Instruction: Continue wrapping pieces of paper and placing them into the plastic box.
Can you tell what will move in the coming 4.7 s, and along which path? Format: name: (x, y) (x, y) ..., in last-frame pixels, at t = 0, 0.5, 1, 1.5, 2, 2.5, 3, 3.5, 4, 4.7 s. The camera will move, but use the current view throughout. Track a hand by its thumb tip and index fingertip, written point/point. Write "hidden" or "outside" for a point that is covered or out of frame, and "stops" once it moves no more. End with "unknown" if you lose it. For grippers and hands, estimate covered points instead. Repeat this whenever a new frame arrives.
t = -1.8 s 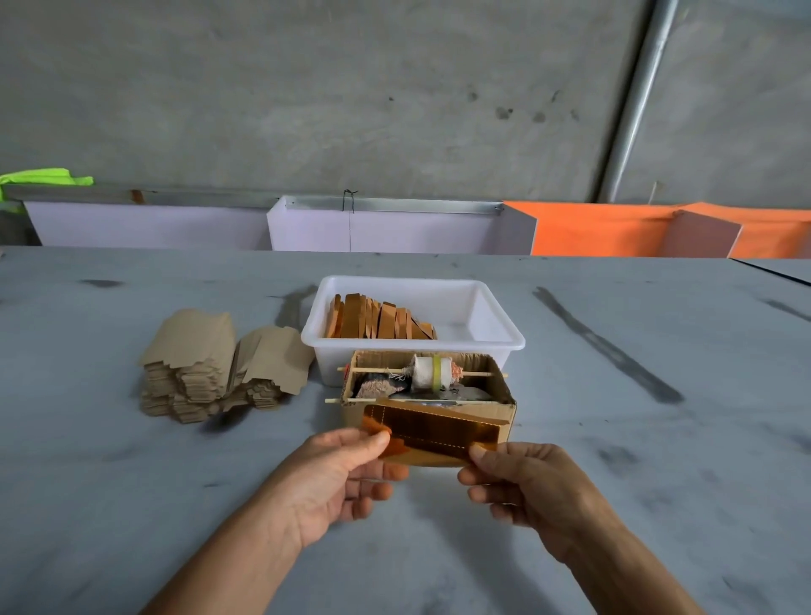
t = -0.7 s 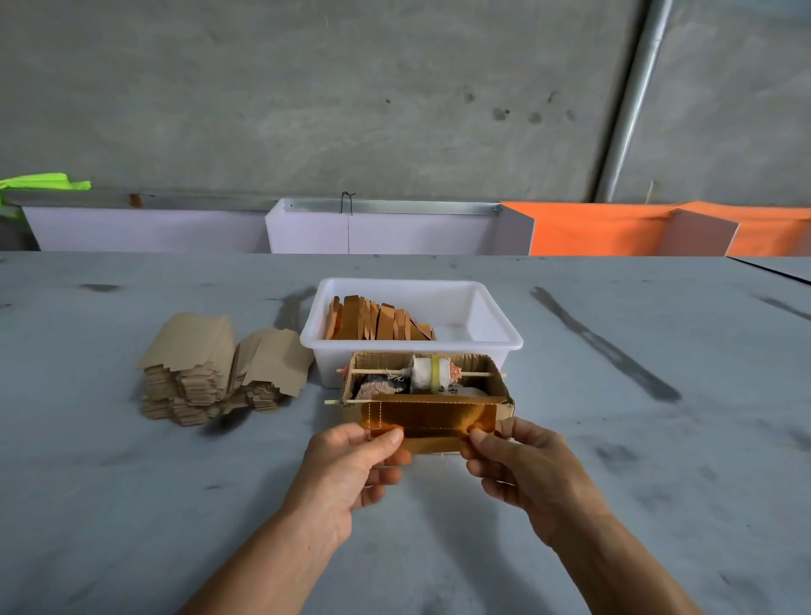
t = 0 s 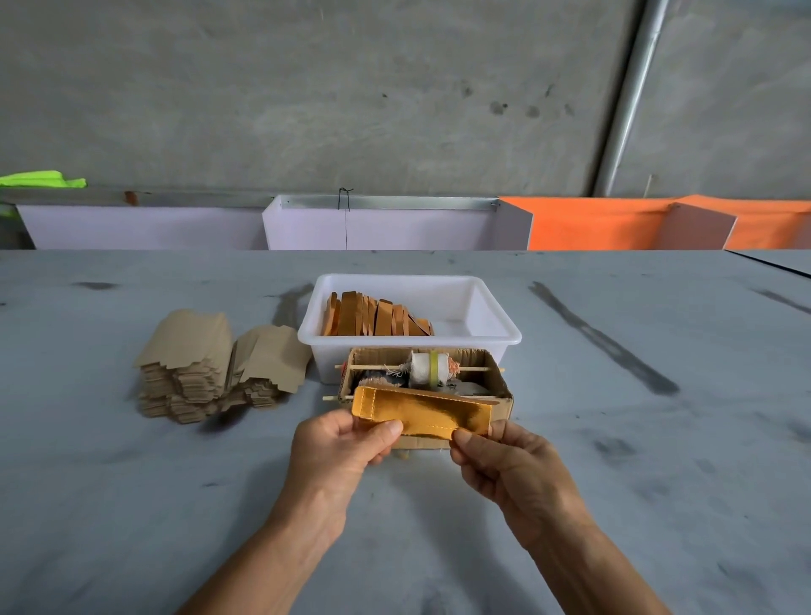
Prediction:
gold foil paper wrapper: (423, 413) (427, 409) (410, 426) (408, 435) (425, 422) (444, 438) (431, 439) (430, 446) (434, 460) (416, 440)
left hand: (399, 426)/(393, 424) (401, 422)/(384, 398) (425, 441)/(408, 432) (390, 435)/(391, 439) (389, 427)/(395, 422) (401, 455)/(426, 448) (419, 469)/(413, 440) (414, 479)/(417, 431) (417, 496)/(424, 444) (414, 461)/(414, 456)
right hand: (451, 441)/(468, 441) (452, 429)/(487, 392) (422, 447)/(439, 435) (441, 454)/(443, 446) (465, 445)/(465, 436) (461, 447)/(454, 447) (440, 464)/(434, 463) (431, 462)/(424, 470) (439, 466)/(444, 463) (438, 455)/(438, 455)

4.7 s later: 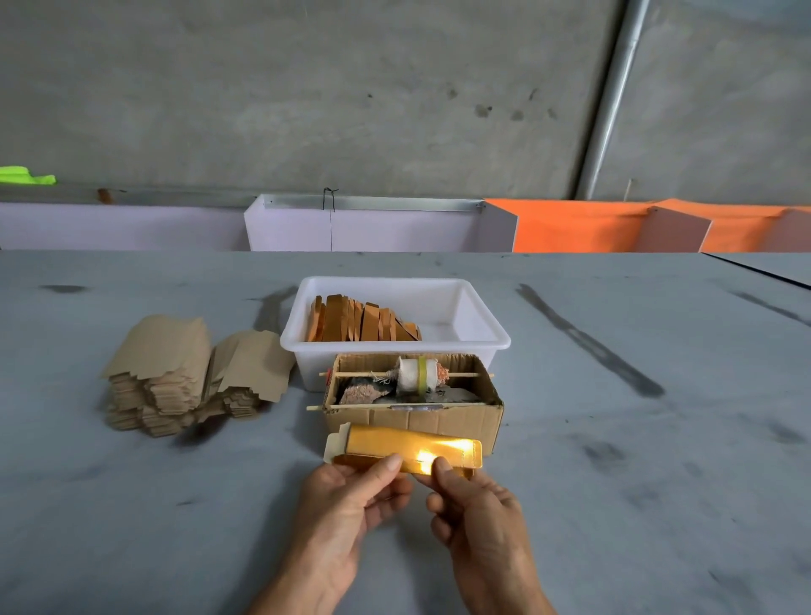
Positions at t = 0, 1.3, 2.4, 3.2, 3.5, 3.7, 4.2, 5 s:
gold foil paper wrapper: (405, 451) (392, 449) (394, 451) (402, 432) (403, 431) (402, 432) (399, 432) (385, 438)
left hand: (404, 474)/(403, 468) (392, 463)/(387, 454) (395, 465)/(390, 455) (404, 444)/(394, 430) (404, 444)/(393, 431) (404, 443)/(393, 434) (404, 446)/(391, 435) (392, 449)/(388, 446)
right hand: (428, 467)/(428, 466) (414, 398)/(437, 379) (430, 392)/(437, 381) (424, 391)/(433, 374) (430, 411)/(445, 393) (425, 411)/(450, 389) (422, 427)/(451, 405) (412, 455)/(430, 444)

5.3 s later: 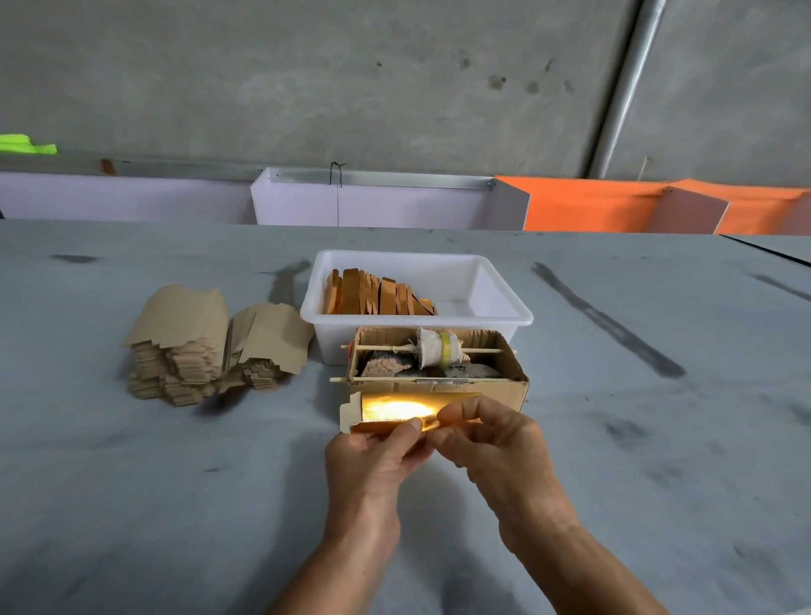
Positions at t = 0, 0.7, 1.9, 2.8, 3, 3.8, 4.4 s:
gold foil paper wrapper: (412, 412) (413, 415) (412, 430) (421, 425) (434, 427) (436, 437) (446, 430)
left hand: (417, 421)/(415, 415) (422, 423)/(425, 425) (431, 432)/(418, 431) (426, 418)/(409, 423) (442, 423)/(420, 423) (448, 445)/(417, 432) (449, 444)/(434, 438)
right hand: (426, 435)/(432, 424) (426, 439)/(422, 422) (425, 461)/(444, 421) (436, 443)/(463, 413) (438, 453)/(453, 420) (460, 469)/(457, 441) (463, 432)/(459, 423)

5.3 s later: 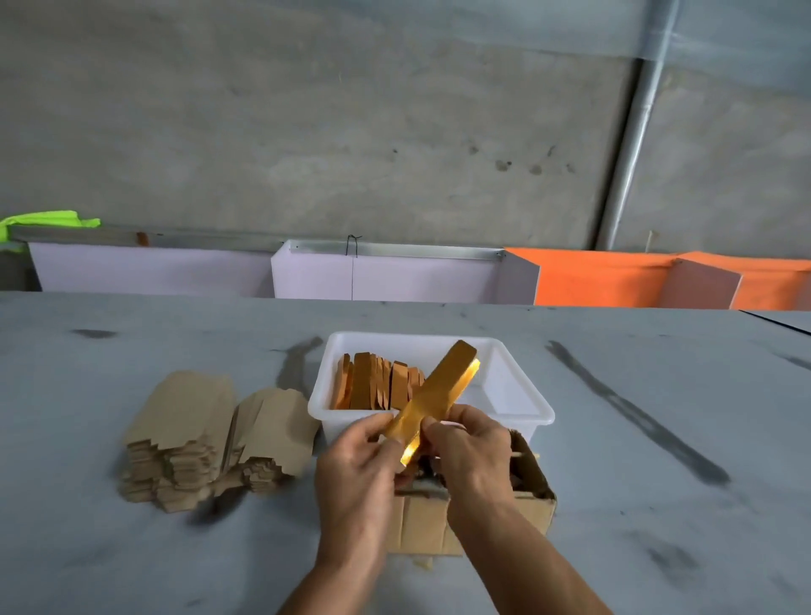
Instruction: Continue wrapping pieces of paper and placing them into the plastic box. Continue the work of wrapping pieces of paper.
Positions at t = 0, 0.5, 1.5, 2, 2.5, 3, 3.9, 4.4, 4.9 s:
gold foil paper wrapper: (432, 401) (411, 362) hidden hidden hidden hidden hidden hidden hidden
gold foil paper wrapper: hidden hidden (276, 419) (303, 423) (386, 480) (433, 589) outside outside outside
left hand: (402, 431)/(408, 418) (375, 393)/(384, 384) (230, 496)/(244, 464) (263, 416)/(214, 397) (327, 451)/(330, 451) outside outside outside outside
right hand: (427, 420)/(421, 416) (424, 367)/(418, 368) (257, 456)/(261, 453) (336, 394)/(327, 398) (420, 437)/(416, 443) (495, 609)/(486, 607) outside outside outside

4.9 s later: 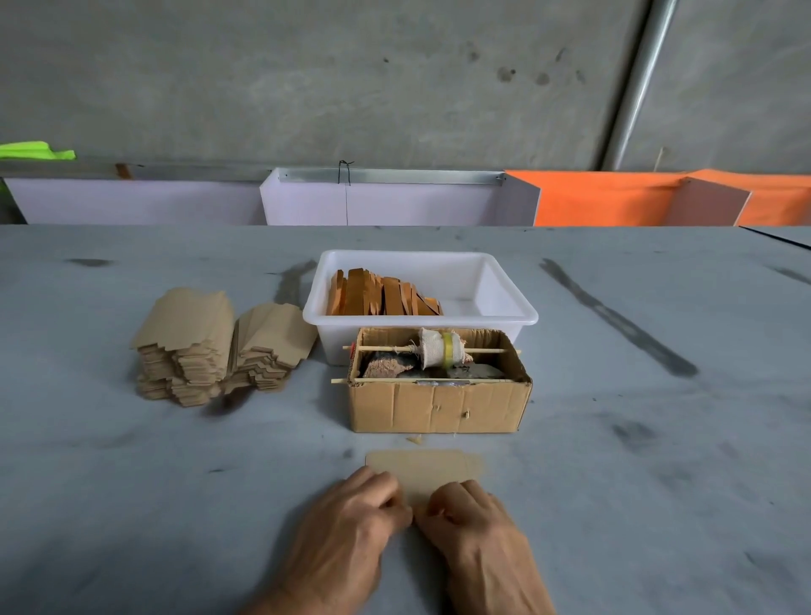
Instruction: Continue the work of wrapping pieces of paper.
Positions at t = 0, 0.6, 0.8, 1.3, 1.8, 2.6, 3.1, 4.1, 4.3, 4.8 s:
gold foil paper wrapper: (422, 477) (423, 479) (421, 481) (415, 493) (418, 503) (425, 507) (421, 508) (451, 429) (441, 434) (439, 427)
left hand: (389, 534)/(406, 543) (404, 453)/(394, 434) (404, 453)/(393, 436) (399, 463)/(399, 461) (393, 467)/(395, 469) (408, 473)/(412, 451) (379, 541)/(392, 514) (385, 446)/(364, 420) (408, 447)/(400, 438) (410, 428)/(411, 439)
right hand: (423, 523)/(412, 549) (480, 465)/(451, 460) (461, 450)/(441, 437) (443, 440)/(428, 446) (453, 473)/(446, 477) (465, 525)/(446, 518) (490, 526)/(472, 521) (485, 442)/(474, 456) (473, 445)/(465, 461) (487, 434)/(473, 442)

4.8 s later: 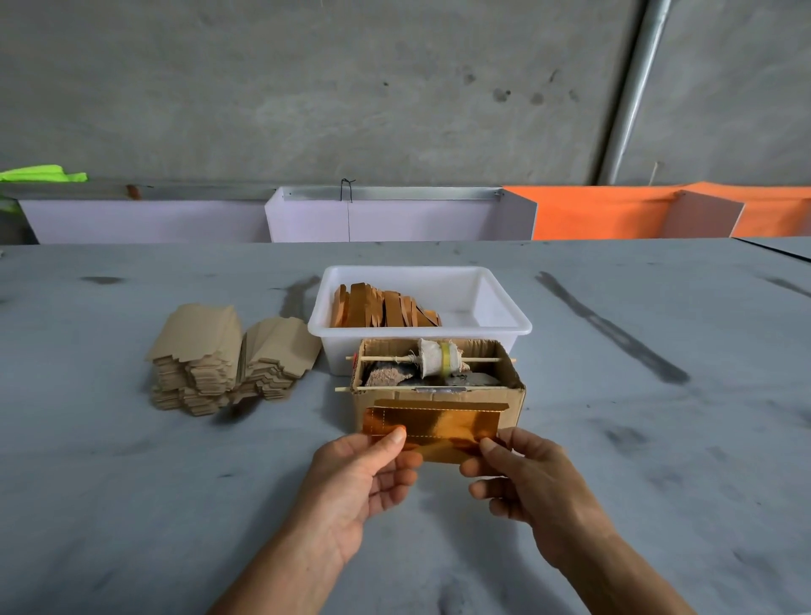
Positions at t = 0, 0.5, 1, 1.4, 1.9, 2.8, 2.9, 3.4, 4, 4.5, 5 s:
gold foil paper wrapper: (436, 431) (432, 419) (431, 419) (435, 416) (440, 419) (458, 422) (460, 425) (445, 423) (461, 432) (457, 437) (439, 425)
left hand: (408, 432)/(410, 442) (410, 427)/(406, 436) (406, 429)/(401, 425) (416, 423)/(384, 392) (432, 431)/(410, 410) (424, 421)/(422, 435) (428, 428)/(425, 438) (426, 460)/(426, 426) (448, 450)/(443, 431) (428, 464)/(427, 420) (431, 435)/(421, 431)
right hand: (482, 437)/(469, 445) (466, 440)/(463, 440) (467, 439)/(481, 431) (450, 431)/(484, 404) (461, 431)/(478, 439) (471, 435)/(472, 414) (469, 441)/(460, 420) (450, 452)/(440, 445) (447, 444)/(456, 462) (471, 443)/(487, 451) (452, 439)/(459, 442)

